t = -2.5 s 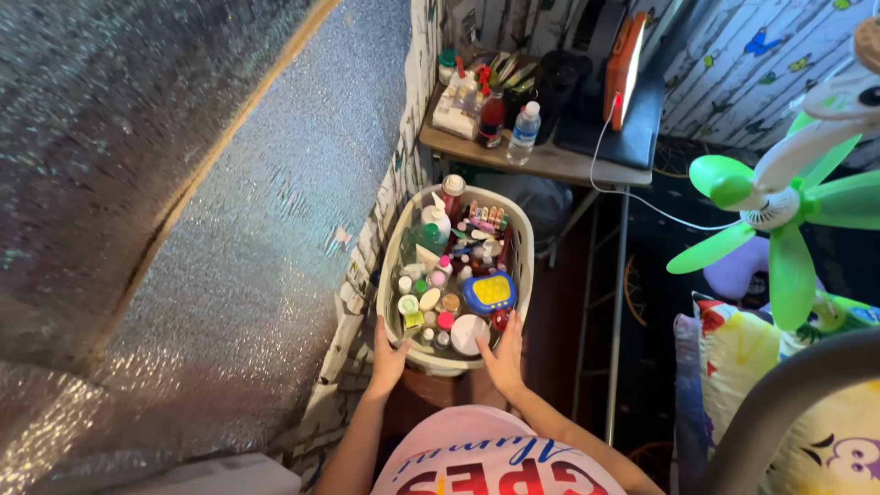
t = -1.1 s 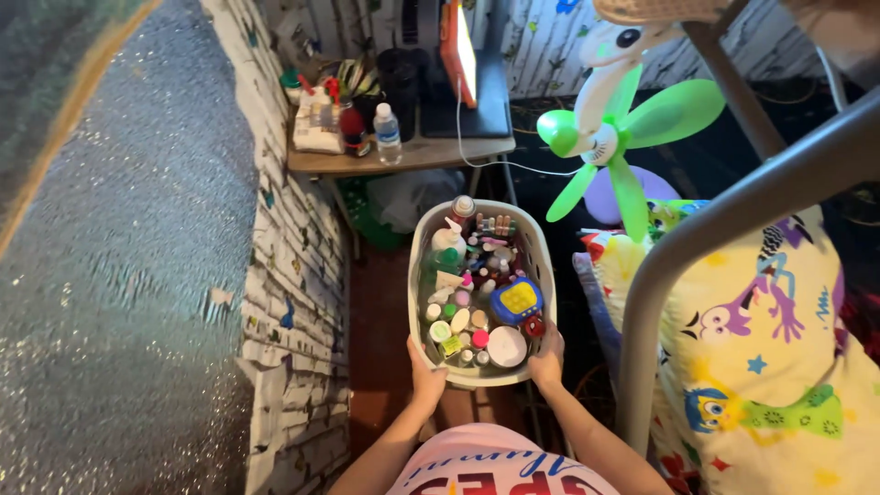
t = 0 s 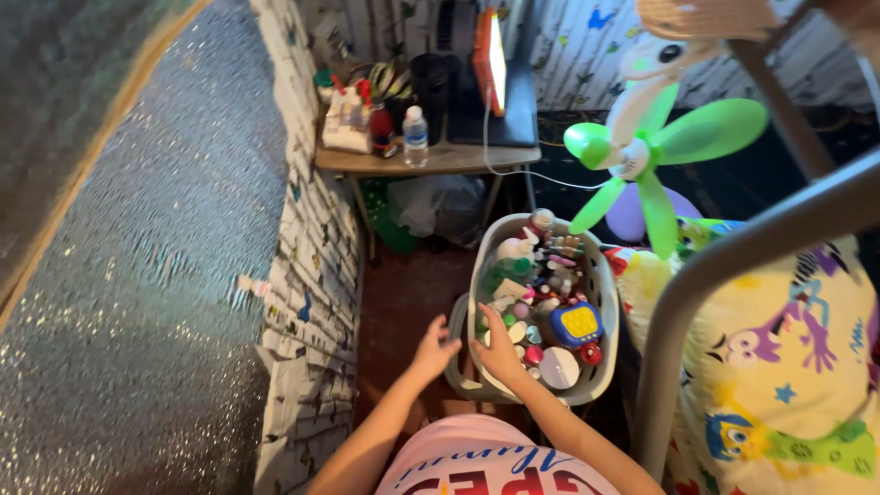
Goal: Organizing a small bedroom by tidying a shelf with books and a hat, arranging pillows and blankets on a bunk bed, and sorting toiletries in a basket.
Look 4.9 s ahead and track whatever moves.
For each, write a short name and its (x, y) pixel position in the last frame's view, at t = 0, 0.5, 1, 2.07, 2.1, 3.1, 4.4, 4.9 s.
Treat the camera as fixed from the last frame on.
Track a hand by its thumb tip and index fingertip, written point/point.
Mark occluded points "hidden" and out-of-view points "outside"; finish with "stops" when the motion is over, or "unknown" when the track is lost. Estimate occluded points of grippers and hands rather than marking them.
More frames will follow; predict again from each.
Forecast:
left hand: (459, 343)/(442, 315) (417, 268)/(400, 247) (378, 221)/(371, 207) (301, 26)/(300, 14) (300, 16)/(299, 2) outside outside outside
right hand: (472, 342)/(481, 304) (456, 306)/(463, 277) (431, 230)/(432, 213) (361, 46)/(359, 26) (361, 38)/(358, 17) outside outside outside

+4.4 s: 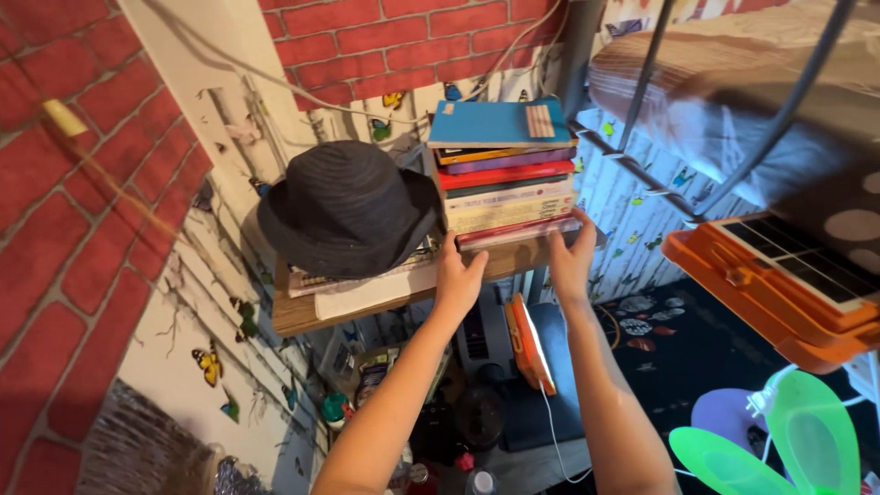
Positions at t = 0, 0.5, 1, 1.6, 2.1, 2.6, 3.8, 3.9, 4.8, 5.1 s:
left hand: (487, 254)/(451, 229) (480, 240)/(449, 218) (478, 243)/(442, 225) (482, 210)/(443, 186) (444, 169)/(430, 149) (454, 167)/(437, 149) (460, 166)/(441, 157) (458, 167)/(443, 162) (471, 221)/(446, 196) (472, 235)/(452, 210)
right hand: (554, 231)/(575, 209) (562, 208)/(569, 191) (563, 198)/(563, 192) (578, 181)/(594, 160) (574, 152)/(563, 140) (574, 146)/(566, 135) (574, 138)/(570, 129) (572, 138)/(566, 130) (590, 190)/(592, 176) (583, 206)/(581, 195)

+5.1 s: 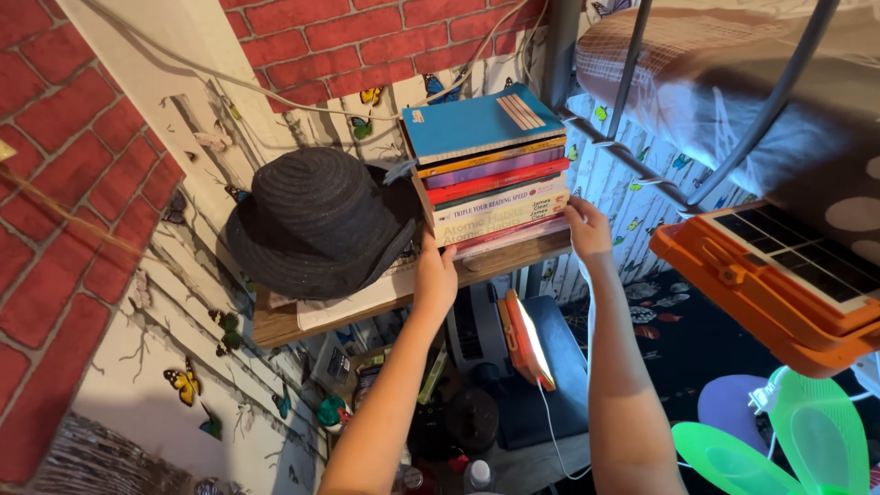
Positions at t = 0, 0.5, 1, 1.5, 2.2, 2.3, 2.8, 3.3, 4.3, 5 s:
stack of books: (491, 172) (485, 176) (482, 181) (493, 197) stops
left hand: (452, 247)/(429, 221) (446, 251)/(425, 228) (442, 256)/(425, 237) (446, 291)/(438, 277) (441, 312)/(442, 297) (427, 318)/(426, 301) (232, 411)/(224, 399) (209, 426)/(193, 414) (365, 438)/(356, 434) (421, 476)/(384, 442)
right hand: (567, 207)/(564, 195) (559, 213)/(561, 203) (555, 220)/(559, 210) (493, 285)/(485, 266) (457, 306)/(454, 295) (440, 310)/(436, 301) (244, 405)/(233, 401) (219, 417)/(205, 409) (435, 399)/(428, 389) (475, 485)/(481, 430)

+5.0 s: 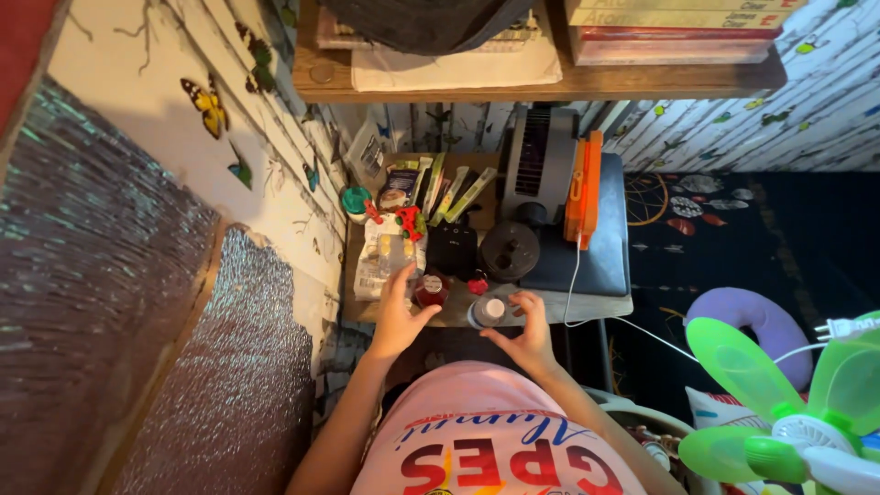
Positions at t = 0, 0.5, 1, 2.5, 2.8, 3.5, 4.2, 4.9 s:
clear water bottle: (488, 312) (487, 315) (485, 316) (457, 309) stops
silver pill blister pack: (395, 253) (395, 253) (395, 253) (395, 253) (383, 269) (374, 211) (408, 216) (380, 183)
left hand: (437, 306)/(413, 264) (444, 317)/(422, 273) (453, 319)/(435, 283) (378, 302)/(370, 292) (381, 274)/(365, 265) (370, 227)/(365, 225) (399, 218)/(400, 211) (392, 209)/(387, 200)
right hand: (484, 334)/(513, 296) (479, 334)/(496, 296) (478, 333)/(495, 300) (447, 344)/(472, 342) (412, 323)/(434, 322) (381, 205)/(381, 180) (427, 230)/(426, 232) (398, 193)/(385, 171)

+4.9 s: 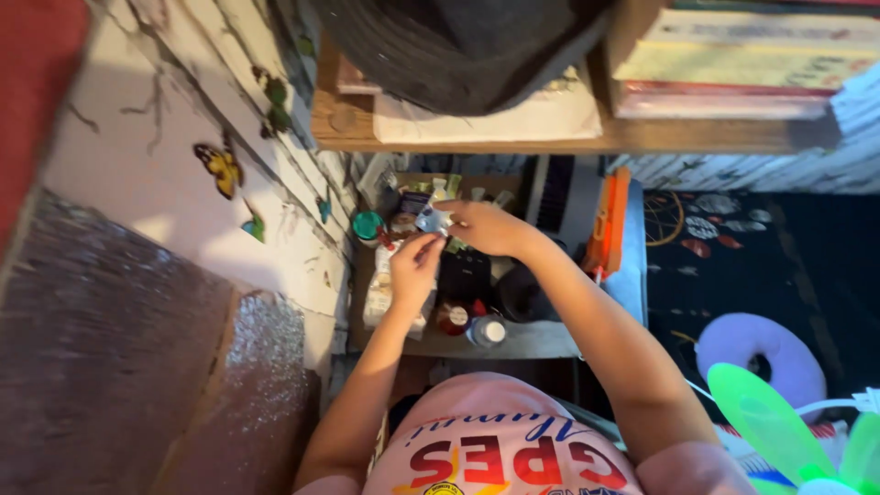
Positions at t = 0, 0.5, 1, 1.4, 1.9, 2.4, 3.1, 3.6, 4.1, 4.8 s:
small bottle of red liquid: (454, 318) (454, 318) (454, 318) (454, 318) (454, 318) (454, 318) (454, 318) (454, 318) (454, 318) (471, 369)
clear water bottle: (487, 331) (487, 331) (487, 331) (487, 331) (487, 331) (487, 331) (487, 331) (487, 331) (487, 331) (500, 348)
silver pill blister pack: (433, 221) (452, 253) stops
black tumbler with pink charm: (520, 294) (520, 294) (541, 304) (560, 311) (567, 318) (416, 282) (365, 302) (367, 306) (354, 287) (354, 287)
white pouch with red clips: (386, 289) (386, 289) (386, 289) (415, 310) (417, 311) (426, 338) (426, 352) (426, 354) (416, 323) (416, 323)
left hand: (440, 245)/(435, 234) (438, 314)/(439, 306) (438, 344)/(436, 321) (399, 346)/(381, 322) (410, 348)/(379, 318) (414, 345)/(391, 322) (416, 352)/(396, 321) (416, 352)/(395, 322) (387, 359)/(374, 345) (475, 370)/(462, 330)
right hand: (451, 232)/(436, 205) (576, 331)/(595, 310) (522, 346)/(570, 293) (540, 350)/(591, 301) (539, 373)/(597, 306) (401, 334)/(429, 265) (364, 345)/(371, 276) (365, 345)/(369, 280) (425, 321)/(425, 262) (497, 378)/(508, 339)

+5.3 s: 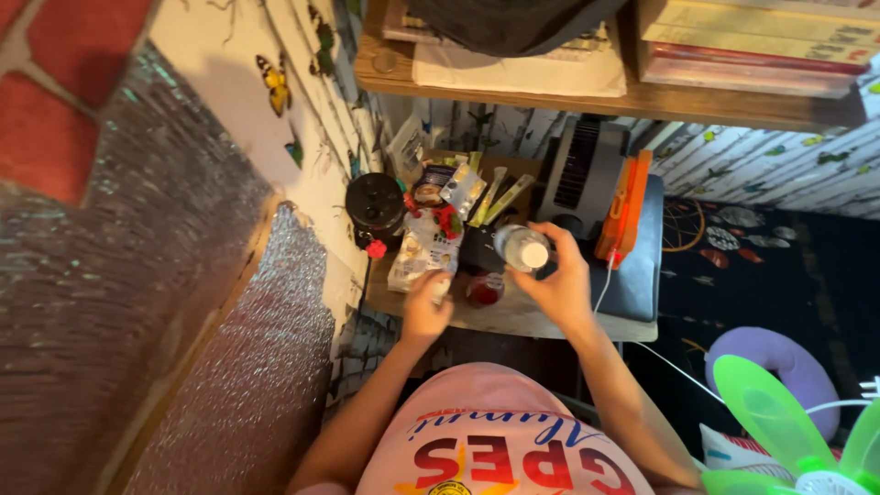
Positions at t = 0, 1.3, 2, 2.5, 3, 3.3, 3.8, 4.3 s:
small bottle of red liquid: (484, 289) (484, 289) (566, 356) outside outside outside outside outside
clear water bottle: (523, 249) (381, 290) (381, 290) hidden hidden hidden hidden hidden
left hand: (450, 304)/(446, 274) (402, 312)/(396, 316) (512, 348)/(515, 308) (622, 475)/(648, 444) outside outside outside outside
right hand: (510, 265)/(536, 225) (426, 308)/(430, 270) (510, 347)/(535, 311) (615, 475)/(670, 466) outside outside outside outside

